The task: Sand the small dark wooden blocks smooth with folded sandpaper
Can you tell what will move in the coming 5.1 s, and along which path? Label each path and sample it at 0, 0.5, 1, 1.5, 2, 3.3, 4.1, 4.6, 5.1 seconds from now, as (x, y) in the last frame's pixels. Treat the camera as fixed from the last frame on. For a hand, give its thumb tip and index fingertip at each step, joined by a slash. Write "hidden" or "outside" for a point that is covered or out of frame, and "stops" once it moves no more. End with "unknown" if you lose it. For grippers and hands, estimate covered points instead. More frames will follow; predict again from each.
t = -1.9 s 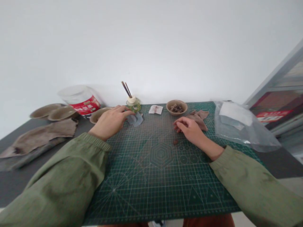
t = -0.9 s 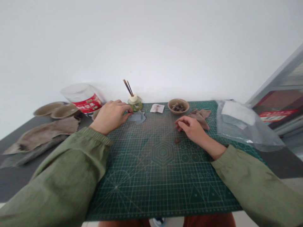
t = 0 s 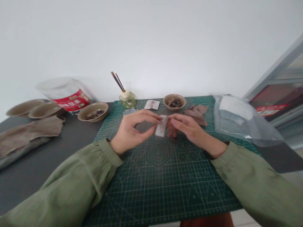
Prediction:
small gray folded sandpaper piece: (162, 125) (167, 122) (165, 123) (163, 122) (161, 121) (165, 132) (165, 131) (167, 128) (168, 124)
left hand: (157, 126)/(161, 126) (165, 130)/(165, 124) (166, 131)/(165, 124) (159, 123)/(158, 122) (162, 126)/(162, 125) (158, 130)/(162, 134) (157, 131)/(161, 135) (158, 129)/(157, 132) (161, 127)/(159, 126)
right hand: (169, 121)/(165, 124) (168, 120)/(173, 121) (168, 120)/(172, 123) (165, 127)/(169, 128) (166, 128)/(168, 128) (166, 129)/(169, 128) (166, 129)/(171, 127) (167, 126)/(172, 125) (169, 119)/(171, 124)

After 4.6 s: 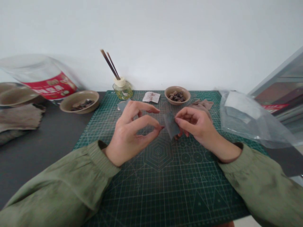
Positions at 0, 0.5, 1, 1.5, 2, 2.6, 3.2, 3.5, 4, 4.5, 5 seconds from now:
small gray folded sandpaper piece: (170, 125) (170, 120) (166, 119) (172, 121) (176, 117) (171, 124) (171, 134) stops
small dark wooden block: (176, 138) (176, 138) (176, 138) (176, 138) (177, 141) (167, 136) stops
left hand: (159, 126)/(158, 130) (163, 123)/(161, 122) (170, 126)/(162, 124) (170, 127)/(166, 124) (174, 143)/(179, 143) (164, 138)/(166, 136) (166, 137)/(164, 138) (167, 137)/(164, 139) (165, 138)/(164, 139) stops
right hand: (171, 123)/(176, 122) (173, 114)/(174, 121) (170, 120)/(174, 116) (170, 120)/(174, 118) (178, 114)/(177, 112) (171, 128)/(173, 125) (163, 135)/(171, 135) (160, 136)/(171, 135) (160, 137)/(171, 136) stops

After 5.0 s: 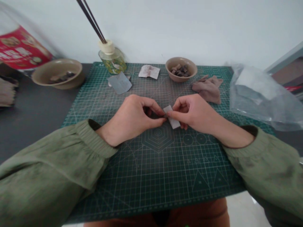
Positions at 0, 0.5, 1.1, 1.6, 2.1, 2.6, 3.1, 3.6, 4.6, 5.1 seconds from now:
right hand: (161, 117)/(175, 118) (161, 118)/(175, 118) (167, 119)/(177, 119) (167, 121)/(176, 120) (161, 118)/(175, 119) (165, 120)/(177, 119) (163, 119)/(176, 119) (166, 120)/(177, 119) (169, 117)/(176, 118) (168, 114)/(179, 116)

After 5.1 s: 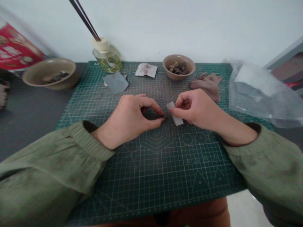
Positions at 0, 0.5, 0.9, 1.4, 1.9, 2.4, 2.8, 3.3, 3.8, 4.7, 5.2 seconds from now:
small gray folded sandpaper piece: (175, 113) (173, 117) (171, 118) (171, 113) (176, 109) (174, 114) (171, 119) (172, 116) (172, 117) (173, 113) (172, 116)
right hand: (165, 113)/(178, 115) (165, 117)/(175, 116) (166, 118)/(174, 117) (166, 111)/(175, 112) (167, 107)/(179, 109) (162, 114)/(177, 114) (161, 119)/(173, 118) (165, 115)/(173, 116) (166, 117)/(173, 117) (166, 113)/(177, 114) (165, 117)/(173, 117)

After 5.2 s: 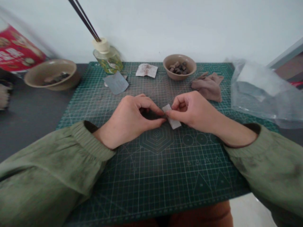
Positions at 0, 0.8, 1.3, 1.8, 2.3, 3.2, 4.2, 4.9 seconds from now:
small gray folded sandpaper piece: (172, 117) (171, 116) (177, 106) (177, 110) (173, 120) (172, 119) (174, 119) (175, 119)
right hand: (166, 118)/(174, 118) (166, 116)/(174, 117) (168, 103)/(180, 107) (165, 108)/(181, 111) (165, 119)/(174, 119) (167, 118)/(174, 119) (165, 118)/(176, 118) (166, 117)/(176, 117)

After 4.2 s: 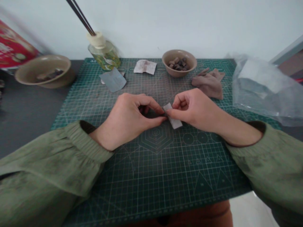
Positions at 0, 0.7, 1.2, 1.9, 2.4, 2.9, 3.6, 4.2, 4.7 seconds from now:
small gray folded sandpaper piece: (173, 117) (174, 116) (173, 118) (173, 118) (173, 118) (176, 105) (171, 117) (173, 119) (173, 119)
right hand: (164, 115)/(175, 116) (164, 115)/(176, 115) (167, 116)/(176, 117) (166, 116)/(175, 117) (167, 117)/(175, 118) (163, 103)/(179, 106) (164, 118)/(175, 117) (167, 119)/(176, 117) (167, 118)/(176, 117)

